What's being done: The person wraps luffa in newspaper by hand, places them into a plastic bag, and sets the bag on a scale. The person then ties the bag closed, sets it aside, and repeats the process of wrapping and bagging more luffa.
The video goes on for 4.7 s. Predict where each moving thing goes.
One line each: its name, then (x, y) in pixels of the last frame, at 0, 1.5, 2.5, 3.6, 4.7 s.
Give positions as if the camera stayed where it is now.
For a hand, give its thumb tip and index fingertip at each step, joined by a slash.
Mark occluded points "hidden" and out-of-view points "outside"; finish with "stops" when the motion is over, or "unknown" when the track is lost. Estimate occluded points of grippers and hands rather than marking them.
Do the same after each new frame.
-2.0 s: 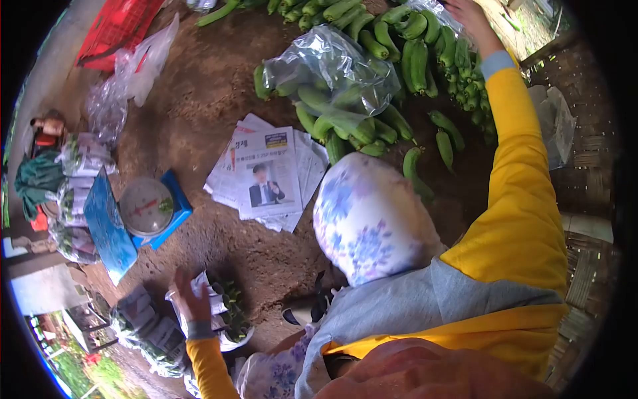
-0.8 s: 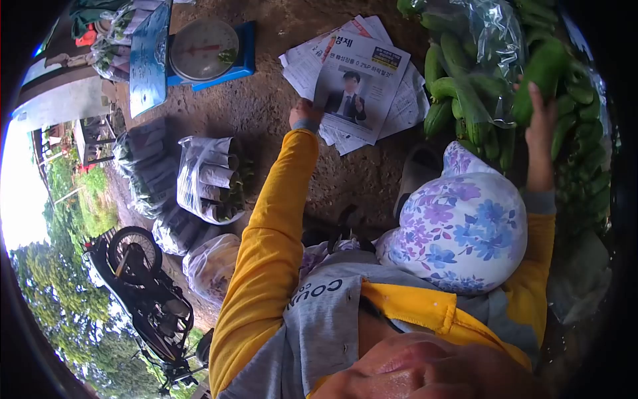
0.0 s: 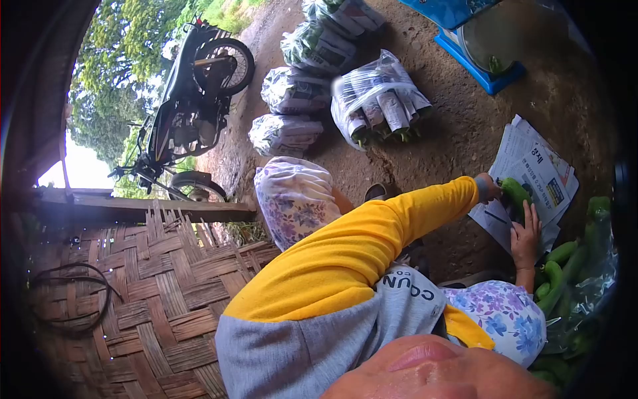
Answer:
green luffa: (515, 194) (523, 194) (498, 147) (417, 101) (419, 105)
newspaper sheet with portrait photo: (528, 185) (526, 204) (498, 147) (416, 99) (419, 104)
left hand: (500, 191)/(493, 195) (527, 176)/(525, 173) (506, 139)/(507, 137) (410, 79)/(412, 79) (413, 69)/(411, 65)
right hand: (515, 230)/(515, 227) (523, 210)/(524, 206) (496, 182)/(516, 157) (415, 120)/(421, 99) (420, 107)/(428, 109)

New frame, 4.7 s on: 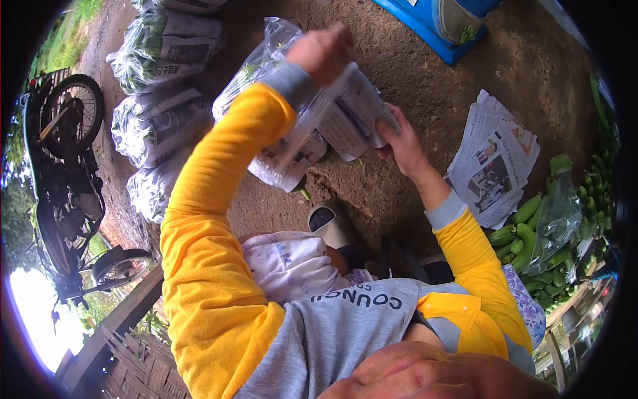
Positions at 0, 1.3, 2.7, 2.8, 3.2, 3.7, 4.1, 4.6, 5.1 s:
green luffa: (367, 108) (371, 113) (338, 90) (338, 90) (338, 102) (434, 174) hidden hidden hidden
newspaper sheet with portrait photo: (367, 108) (371, 113) (338, 90) (338, 90) (338, 102) (434, 174) hidden hidden hidden
clear plastic bag of wrapped luffa: (297, 108) (306, 119) (287, 123) (287, 123) (277, 133) (282, 160) hidden outside hidden
left hand: (350, 51)/(344, 44) (340, 95)/(326, 84) (223, 180)/(208, 172) (233, 184)/(252, 175) (230, 179)/(250, 154) (179, 207)/(203, 175) unknown
right hand: (379, 122)/(378, 109) (383, 134)/(374, 120) (361, 74)/(355, 49) (344, 49)/(340, 50) (318, 66)/(305, 82) (468, 71)/(398, 56) unknown

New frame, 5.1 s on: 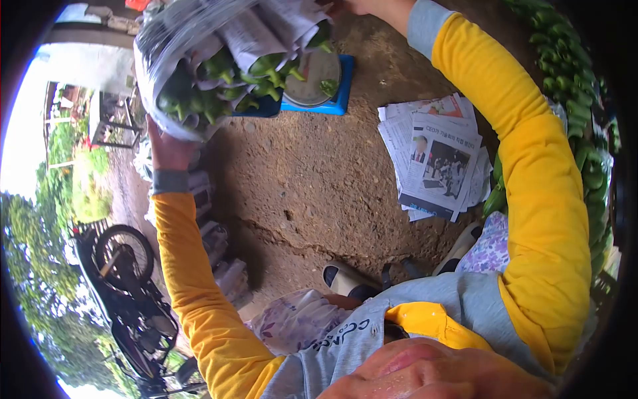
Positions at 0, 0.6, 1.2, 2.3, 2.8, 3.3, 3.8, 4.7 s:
green luffa: (304, 22) (296, 18) (296, 18) (293, 11) (465, 105) (427, 111) (445, 108) (448, 117)
newspaper sheet with portrait photo: (301, 20) (296, 18) (296, 18) (293, 11) (465, 101) (426, 108) (443, 106) (448, 117)
clear plastic bag of wrapped luffa: (227, 62) (219, 52) (246, 45) (212, 45) (243, 46) (288, 42) (219, 51) (138, 89)
left hand: (146, 116)/(178, 101) (147, 132)/(164, 134) (284, 250)/(247, 213) (293, 46)/outside (295, 54)/outside (360, 110)/(359, 73) (203, 43)/(181, 24) (185, 30)/(191, 7)
right hand: outside (431, 0)/(412, 17) (471, 0)/(450, 13) (307, 46)/(334, 31) (478, 122)/(467, 117) (452, 127)/(442, 125) (461, 123)/(475, 107) (230, 31)/outside

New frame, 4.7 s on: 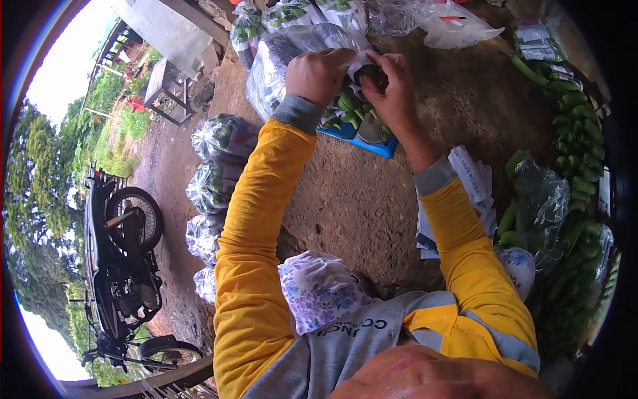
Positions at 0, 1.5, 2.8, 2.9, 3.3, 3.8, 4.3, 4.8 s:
clear plastic bag of wrapped luffa: (311, 82) (409, 218) (396, 255) (395, 261) (392, 251) (390, 245) (391, 244) (383, 254)
left hand: (344, 65)/(353, 54) (388, 205)/(379, 207) (344, 228)/(348, 230) (345, 236)/(348, 238) (351, 220)/(354, 223) (348, 223)/(349, 228) (351, 218)/(352, 221) (355, 221)/(358, 221)
right hand: (364, 79)/(370, 54) (407, 194)/(394, 183) (437, 221)/(444, 226) (437, 226)/(445, 230) (425, 207)/(435, 199) (375, 238)/(374, 231) (373, 232)/(372, 221) (369, 259)/(367, 248)

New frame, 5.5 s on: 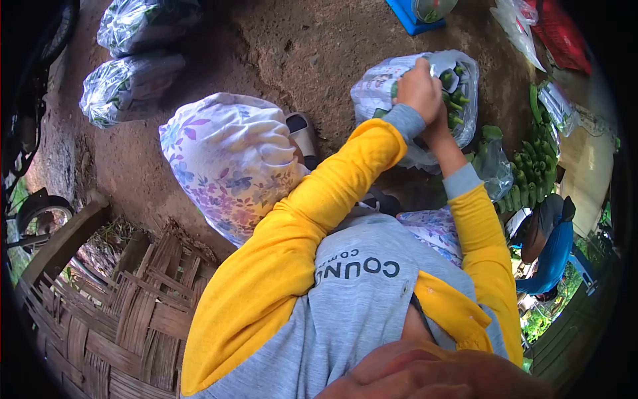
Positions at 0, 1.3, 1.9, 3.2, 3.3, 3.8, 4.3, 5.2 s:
clear plastic bag of wrapped luffa: (414, 105) (426, 110) (427, 114) (433, 117) (431, 113) (420, 113) (422, 111) (453, 122)
left hand: (433, 77)/(425, 73) (416, 94)/(422, 76) (406, 60)/(404, 71) (425, 69)/(423, 79) (411, 61)/(407, 70) (361, 39)/(356, 37) (391, 41)/(382, 34) (406, 28)/(424, 41)
right hand: (408, 97)/(411, 91) (436, 83)/(444, 70) (474, 113)/(468, 116) (477, 109)/(473, 114) (473, 114)/(471, 116) (478, 125)/(486, 121) (469, 125)/(460, 117) (492, 132)/(499, 121)

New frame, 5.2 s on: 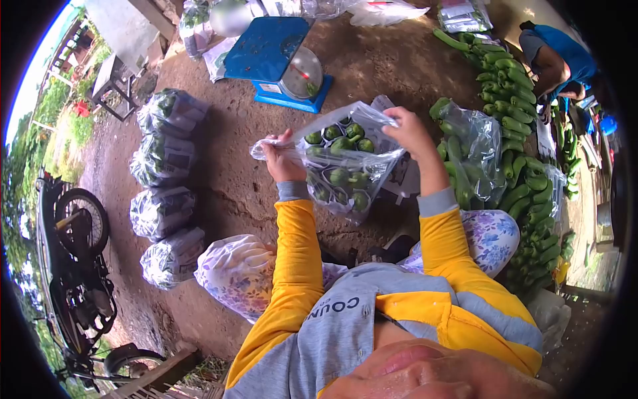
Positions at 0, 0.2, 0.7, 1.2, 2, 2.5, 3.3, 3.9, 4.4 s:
clear plastic bag of wrapped luffa: (344, 160) (344, 163) (342, 159) (349, 169) (356, 173) (349, 173) (350, 169) (346, 173) (338, 164)
left hand: (261, 144)/(277, 138) (259, 144)/(272, 140) (355, 150)/(356, 135) (318, 134)/(326, 140) (322, 124)/(335, 127) (321, 118)/(331, 130) (334, 139)/(327, 137) (335, 146)/(323, 157) (345, 169)/(338, 175)
right hand: (384, 129)/(384, 113) (401, 118)/(407, 104) (378, 112)/(365, 113) (338, 128)/(340, 122) (337, 132)/(334, 111) (338, 120)/(338, 117) (335, 140)/(341, 148) (323, 134)/(327, 129) (327, 108)/(332, 105)

